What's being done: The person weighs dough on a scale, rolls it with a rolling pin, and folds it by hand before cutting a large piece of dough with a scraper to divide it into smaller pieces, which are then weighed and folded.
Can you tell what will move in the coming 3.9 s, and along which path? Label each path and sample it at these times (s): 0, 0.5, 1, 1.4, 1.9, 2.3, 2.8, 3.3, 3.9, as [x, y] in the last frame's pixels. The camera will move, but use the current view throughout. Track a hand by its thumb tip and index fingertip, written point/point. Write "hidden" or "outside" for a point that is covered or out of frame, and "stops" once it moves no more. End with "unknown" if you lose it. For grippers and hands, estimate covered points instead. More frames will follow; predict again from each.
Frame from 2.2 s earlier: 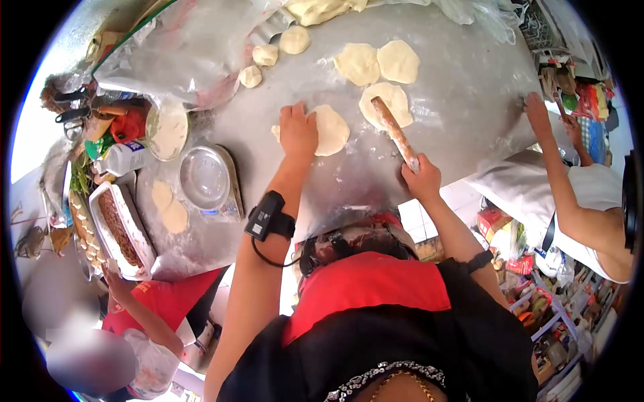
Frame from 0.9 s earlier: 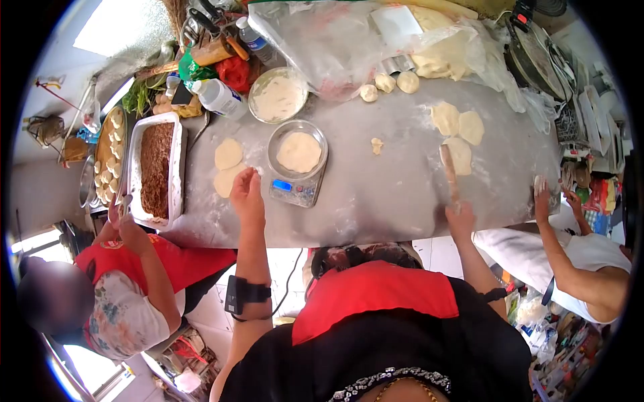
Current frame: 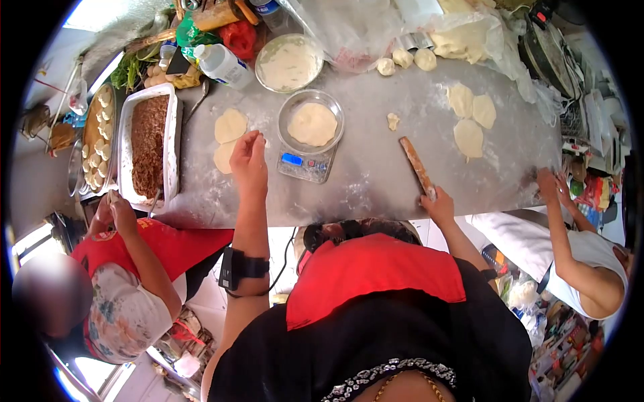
wooden rolling pin: [418, 169] [418, 168] [419, 164] [416, 141] [420, 148] stops
flat dough disc: [312, 125] [312, 125] [317, 125] [316, 127] [378, 135] [379, 143] [324, 152] [354, 143] [305, 120]
tiny dough piece: hidden hidden hidden hidden hidden hidden [361, 168] [374, 163] [388, 159]
left hand: [259, 138]/[257, 132] [292, 119]/[287, 114] [312, 124]/[303, 118] [312, 123]/[309, 115] [375, 144]/[369, 118] [376, 153]/[371, 125] [321, 156]/[318, 131] [357, 154]/[351, 130] [273, 143]/[267, 137]
right hand: [423, 198]/[432, 195] [423, 197]/[431, 193] [423, 195]/[431, 190] [425, 172]/[436, 159] [383, 156]/[388, 145] [392, 159]/[396, 153] [371, 158]/[364, 158] [365, 157]/[370, 154] [392, 161]/[392, 157]

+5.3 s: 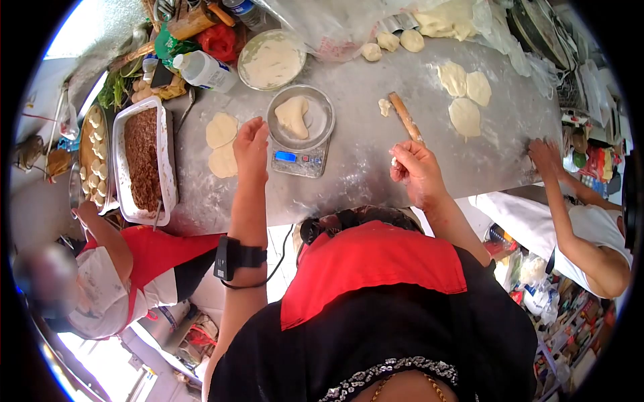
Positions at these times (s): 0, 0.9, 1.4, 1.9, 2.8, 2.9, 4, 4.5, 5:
wooden rolling pin: [413, 130] [411, 122] [434, 114] [456, 108] stops
flat dough disc: [293, 117] [301, 121] [311, 117] [387, 128] [404, 113] [400, 113] [406, 103] stops
small dough scrap: [384, 107] [384, 107] [384, 107] [392, 129] hidden hidden hidden hidden hidden
tiny dough piece: [394, 161] hidden hidden [425, 115] [421, 137] [427, 137] [434, 134] stops
left hand: [266, 125]/[261, 119] [300, 124]/[289, 116] [306, 121]/[299, 112] [383, 130]/[367, 116] [398, 108]/[393, 99] [392, 110]/[385, 97] [412, 101]/[397, 82] [418, 99]/[406, 74] [416, 106]/[413, 86]
right hand: [396, 149]/[396, 156] [412, 146]/[413, 140] [433, 117]/[440, 118] [423, 119]/[427, 117] [413, 138]/[415, 138] [419, 135]/[421, 135] [429, 133]/[429, 132] stops

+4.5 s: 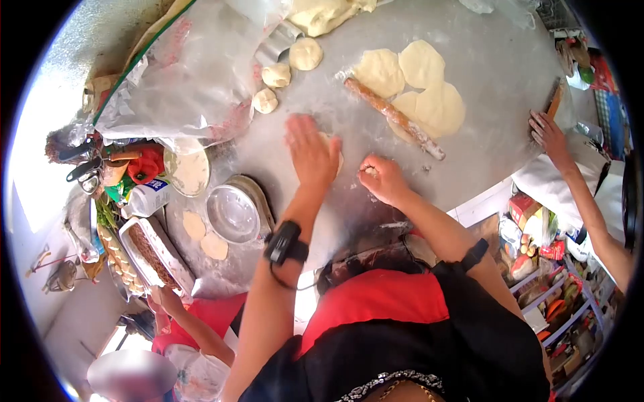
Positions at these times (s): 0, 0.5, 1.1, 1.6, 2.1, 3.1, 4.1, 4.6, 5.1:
flat dough disc: [322, 154] [322, 154] [337, 165] [240, 201] [240, 201] [240, 201] [215, 261] stops
digital kitchen scale with metal pan: [240, 213] [240, 213] [240, 213] [240, 213] [240, 213] [240, 213] [228, 227] [224, 230] [241, 218]
small dough ball: [265, 100] [265, 100] [265, 100] [265, 100] [265, 100] [265, 100] [265, 100] [265, 100] [273, 111]
left hand: [334, 137]/[305, 116] [338, 143]/[325, 120] [331, 166]/[326, 161] [215, 245]/[207, 237] [204, 264]/[204, 256] [192, 267]/[192, 258] [208, 267]/[210, 257] [202, 244]/[195, 236] [199, 224]/[218, 211]
right hand: [362, 175]/[364, 171] [362, 177]/[363, 174] [360, 175]/[362, 172] [359, 172]/[360, 170] [354, 186]/[357, 184] [243, 223]/[260, 228] [239, 222]/[255, 219] [290, 154]/[292, 146] [268, 125]/[275, 109]

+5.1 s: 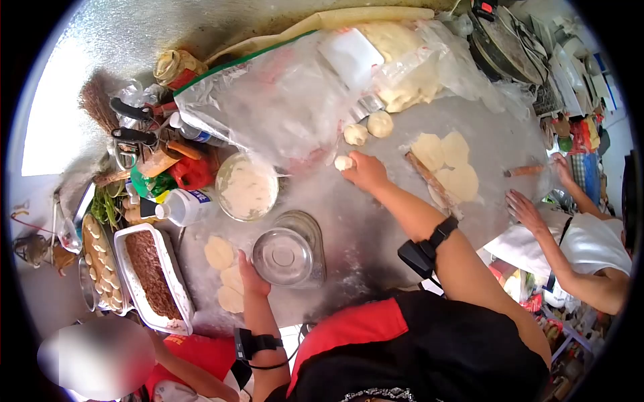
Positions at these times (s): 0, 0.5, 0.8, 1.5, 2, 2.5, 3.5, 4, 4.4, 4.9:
digital kitchen scale with metal pan: [289, 253] [328, 235] [317, 233] stops
small dough ball: [344, 163] [344, 229] [318, 230] [318, 230] [318, 230] [313, 228] [493, 173] stops
small dough ball: [355, 134] [355, 134] [355, 134] [355, 134] [355, 134] [355, 134] [432, 160] [489, 127] stops
round dough ball: [379, 125] [379, 125] [379, 125] [379, 125] [379, 125] [379, 125] [379, 125] [395, 140] [453, 193] [514, 166]
left hand: [241, 251]/[262, 243] [301, 248]/[298, 245] [288, 258]/[293, 255] [284, 273]/[288, 269] [271, 265]/[274, 258] [273, 232]/[275, 225] [415, 156]/[410, 142] [391, 142]/[384, 139] [444, 197]/[442, 182] [423, 210]/[420, 204]
right hand: [344, 174]/[350, 161] [347, 245]/[351, 233] [362, 232]/[366, 216] [382, 259]/[380, 258] [381, 257]/[379, 257] [320, 244]/[316, 228] [436, 147]/[432, 151] [469, 178]/[472, 176] [454, 193]/[446, 194] [458, 209]/[454, 206]

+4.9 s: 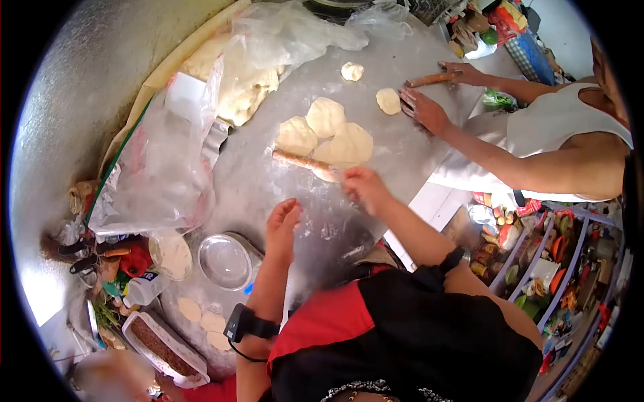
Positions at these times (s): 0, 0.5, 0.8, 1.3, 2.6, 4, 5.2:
wooden rolling pin: [312, 166] [312, 165] [277, 204] [270, 206] stops
flat dough disc: [330, 161] [330, 161] [330, 161] [330, 161] hidden hidden [291, 217]
flat dough disc: [352, 145] [352, 145] [352, 145] [352, 145] hidden [277, 300] [209, 305]
left hand: [293, 208]/[294, 200] [288, 224]/[286, 218] [288, 230]/[286, 224] [305, 233]/[295, 227] [286, 222]/[285, 219] [252, 307]/[265, 288] [255, 264]/[268, 250]
right hand: [345, 180]/[342, 178] [346, 183]/[345, 167] [308, 219]/[309, 209] [355, 189]/[352, 186] [319, 199]/[317, 186] [309, 261]/[307, 254] [292, 225]/[287, 203]

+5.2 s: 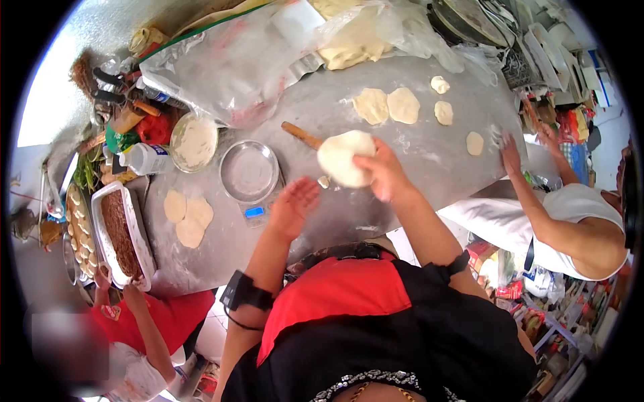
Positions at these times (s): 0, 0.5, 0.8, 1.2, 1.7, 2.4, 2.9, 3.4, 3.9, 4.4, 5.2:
flat dough disc: [346, 158] [299, 192] [300, 202] [241, 227] [213, 237] [213, 237] [213, 237] [213, 237] [213, 237] [213, 237] hidden
flat dough disc: [404, 106] [402, 107] [406, 114] [398, 161] [260, 162] [215, 223] [229, 212] [227, 215] [185, 236] stops
flat dough disc: [371, 106] [371, 106] [371, 106] [371, 106] [371, 106] [373, 106] [357, 120] [276, 174] [247, 170] stops
left hand: [288, 181]/[305, 177] [260, 171]/[303, 162] [280, 186]/[300, 180] [216, 229]/[232, 212] [214, 232]/[215, 226] [188, 224]/[194, 211] [245, 224]/[236, 221] [235, 221]/[234, 217] [172, 242]/[178, 229] [178, 254]/[177, 251] [237, 166]/[233, 165]
right hand: [354, 157]/[356, 141] [407, 105]/[423, 103] [409, 115]/[412, 112] [401, 160]/[399, 152] [248, 167]/[246, 155] [377, 103]/[395, 97] [357, 116]/[358, 109] [269, 178]/[269, 167] [323, 186]/[326, 178] [329, 194]/[330, 188] [293, 188]/[294, 179]

